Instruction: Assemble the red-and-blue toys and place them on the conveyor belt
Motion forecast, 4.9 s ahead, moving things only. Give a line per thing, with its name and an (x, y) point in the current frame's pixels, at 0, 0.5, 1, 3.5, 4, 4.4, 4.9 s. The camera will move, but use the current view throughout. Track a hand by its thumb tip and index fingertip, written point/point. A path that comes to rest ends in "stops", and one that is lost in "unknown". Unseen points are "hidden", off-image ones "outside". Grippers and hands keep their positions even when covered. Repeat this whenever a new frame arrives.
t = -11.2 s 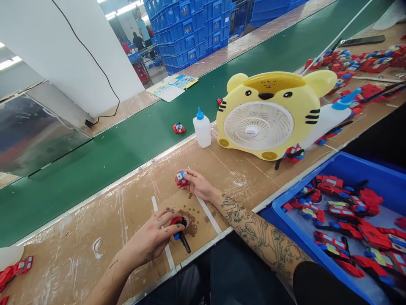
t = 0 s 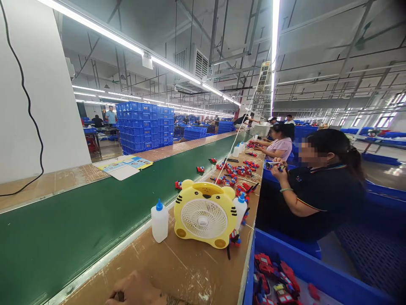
right hand: outside/(106, 303) outside/(105, 303) (110, 299)/outside outside outside outside (130, 299)/(127, 285)

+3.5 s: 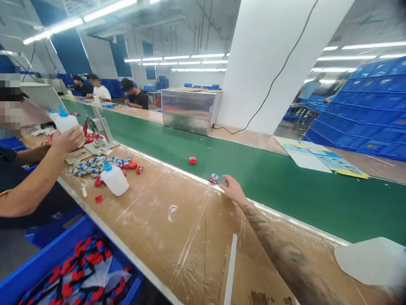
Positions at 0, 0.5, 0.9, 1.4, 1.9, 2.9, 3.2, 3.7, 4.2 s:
red toy body with blue and white details: (214, 179) (241, 198) (281, 247) (304, 257) (297, 254) (277, 246) (279, 247) (275, 247) (257, 224)
red-and-blue toy part with black stick: hidden hidden hidden (195, 253) (208, 266) (212, 268) (222, 223) (238, 228) (236, 209)
right hand: (222, 187)/(222, 181) (236, 201)/(237, 191) (294, 246)/(282, 233) (322, 267)/(312, 252) (316, 268)/(309, 252) (293, 266)/(301, 251) (312, 268)/(303, 249) (310, 267)/(304, 251) (267, 235)/(273, 224)

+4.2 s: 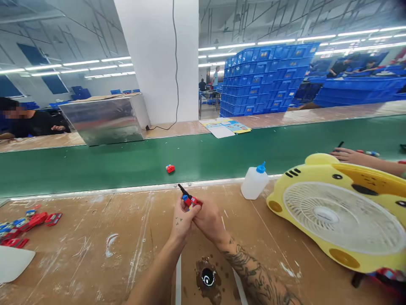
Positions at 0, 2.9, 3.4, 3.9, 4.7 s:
red toy body with blue and white details: (195, 203) (190, 171) stops
red-and-blue toy part with black stick: (186, 197) (187, 168) stops
red toy body with blue and white details: (170, 169) (211, 219) (211, 216) (217, 214) (223, 211)
red-and-blue toy part with black stick: hidden outside outside outside (225, 287)
left hand: (199, 206)/(190, 196) outside outside outside/(126, 292) (201, 290)/(218, 296)
right hand: (191, 212)/(193, 200) (212, 213)/(210, 210) (213, 213)/(211, 209) (222, 208)/(218, 205) (224, 213)/(217, 198)

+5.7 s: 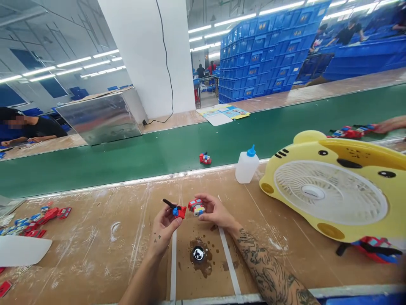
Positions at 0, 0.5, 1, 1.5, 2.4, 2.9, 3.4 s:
red toy body with blue and white details: (197, 207) (194, 206) (201, 196) (193, 166) (202, 162) hidden hidden
red-and-blue toy part with black stick: (177, 210) (184, 204) (196, 185) (196, 155) (200, 158) hidden hidden
left hand: (181, 217)/(177, 205) (187, 211)/(185, 199) (207, 199)/(198, 182) (199, 165)/(195, 158) (148, 213)/(143, 204) outside outside
right hand: (199, 220)/(195, 198) (196, 219)/(194, 199) (202, 202)/(202, 188) (200, 198)/(205, 183) (200, 195)/(204, 193) unknown

